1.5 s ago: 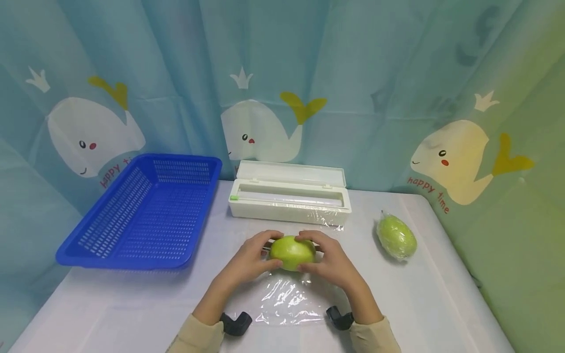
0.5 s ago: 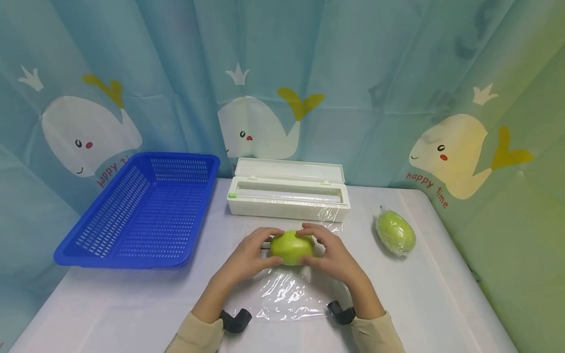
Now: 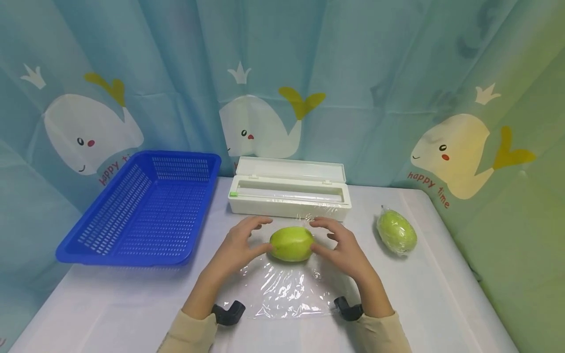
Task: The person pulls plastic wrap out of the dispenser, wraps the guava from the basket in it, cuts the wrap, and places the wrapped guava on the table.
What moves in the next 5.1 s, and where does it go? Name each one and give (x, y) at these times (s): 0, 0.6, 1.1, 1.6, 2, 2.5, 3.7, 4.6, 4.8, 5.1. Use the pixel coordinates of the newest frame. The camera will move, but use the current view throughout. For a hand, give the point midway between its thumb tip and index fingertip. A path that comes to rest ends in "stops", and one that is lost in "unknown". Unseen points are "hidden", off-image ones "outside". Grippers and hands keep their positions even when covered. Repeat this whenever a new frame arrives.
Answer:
sheet of clear plastic wrap: (290, 274) (290, 274) (290, 274) (292, 268) (290, 269) (290, 268) (292, 246) (302, 242) stops
left hand: (271, 234) (259, 240) (249, 304) (243, 308) (237, 307) (233, 301) (230, 264) (286, 242) (293, 248) (292, 247)
right hand: (311, 236) (336, 231) (331, 300) (341, 318) (343, 313) (345, 312) (351, 268) (337, 245) (336, 243) (337, 240)

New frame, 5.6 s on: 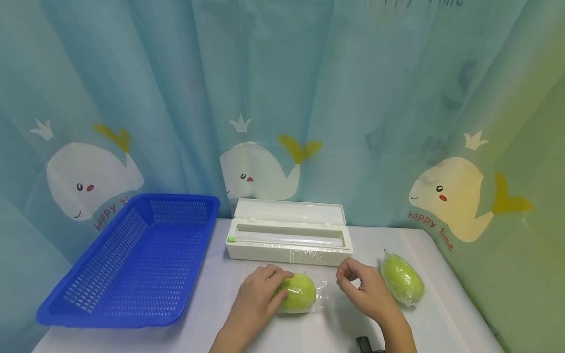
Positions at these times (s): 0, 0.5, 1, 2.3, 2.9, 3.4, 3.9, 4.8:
sheet of clear plastic wrap: (302, 287) (299, 286) (299, 286) (298, 283) (289, 282) stops
left hand: (290, 287) (290, 278) (288, 285) (285, 282) (283, 275) (290, 285) (292, 289) (288, 289)
right hand: (339, 280) (333, 271) (337, 270) (318, 270) (291, 290) stops

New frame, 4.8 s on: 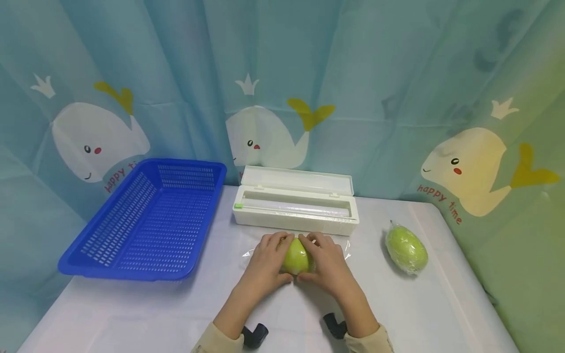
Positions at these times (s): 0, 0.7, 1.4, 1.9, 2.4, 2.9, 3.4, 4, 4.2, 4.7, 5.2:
green guava: (297, 255) (296, 257) (297, 256) (301, 257) (301, 254) (299, 248) (297, 244) (298, 245) (298, 244) (299, 241) (297, 237)
sheet of clear plastic wrap: (298, 251) (298, 252) (298, 251) (301, 254) (302, 251) (300, 245) (298, 242) (298, 243) (298, 242) (299, 239) (297, 236)
left hand: (293, 257) (295, 259) (295, 255) (307, 261) (303, 260) (300, 251) (301, 250) (297, 248) (297, 247) (298, 243) (298, 238)
right hand: (298, 258) (311, 245) (297, 260) (301, 257) (304, 255) (305, 248) (303, 244) (301, 248) (302, 247) (303, 245) (303, 241)

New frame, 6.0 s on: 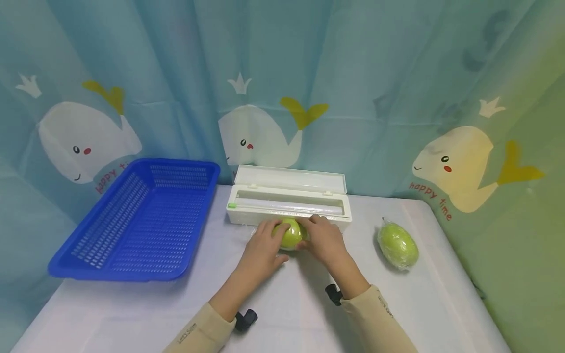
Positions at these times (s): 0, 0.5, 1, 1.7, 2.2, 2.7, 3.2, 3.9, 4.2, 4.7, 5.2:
left hand: (288, 242) (286, 238) (288, 235) (288, 232) (264, 235) (269, 234) (289, 238) (296, 235) (297, 234) (297, 237) (292, 229)
right hand: (296, 234) (293, 232) (290, 233) (291, 232) (293, 234) (292, 235) (306, 228) (305, 228) (308, 229) (307, 239) (306, 238)

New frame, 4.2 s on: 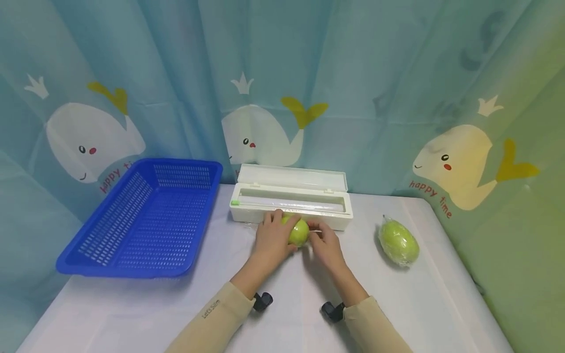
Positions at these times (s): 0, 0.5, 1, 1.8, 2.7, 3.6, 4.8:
green guava: (293, 230) (291, 233) (289, 234) (279, 235) stops
sheet of clear plastic wrap: (295, 230) (294, 232) (291, 232) (283, 233) stops
green slide cutter: (235, 202) (235, 202) (235, 202) (235, 202) (235, 203) (248, 204) (314, 208)
left hand: (299, 232) (299, 234) (294, 227) (236, 203) stops
right hand: (309, 227) (309, 237) (308, 235) (283, 214) (235, 203) (251, 205) (314, 211)

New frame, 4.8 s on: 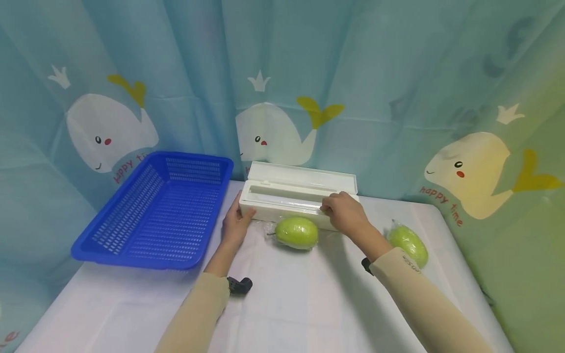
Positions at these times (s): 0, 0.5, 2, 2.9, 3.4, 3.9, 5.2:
green guava: (297, 232) (297, 232) (297, 232) (297, 232) (305, 241) (305, 247) (299, 230)
sheet of clear plastic wrap: (297, 231) (297, 231) (297, 231) (297, 231) (305, 239) (306, 244) (301, 231)
green slide cutter: (323, 209) (332, 211) (356, 215) stops
left hand: (246, 199) (246, 200) (244, 200) (279, 213) (310, 236) (307, 245) (296, 228)
right hand: (323, 212) (332, 214) (357, 217) (325, 221) (322, 233) (319, 247) (296, 260)

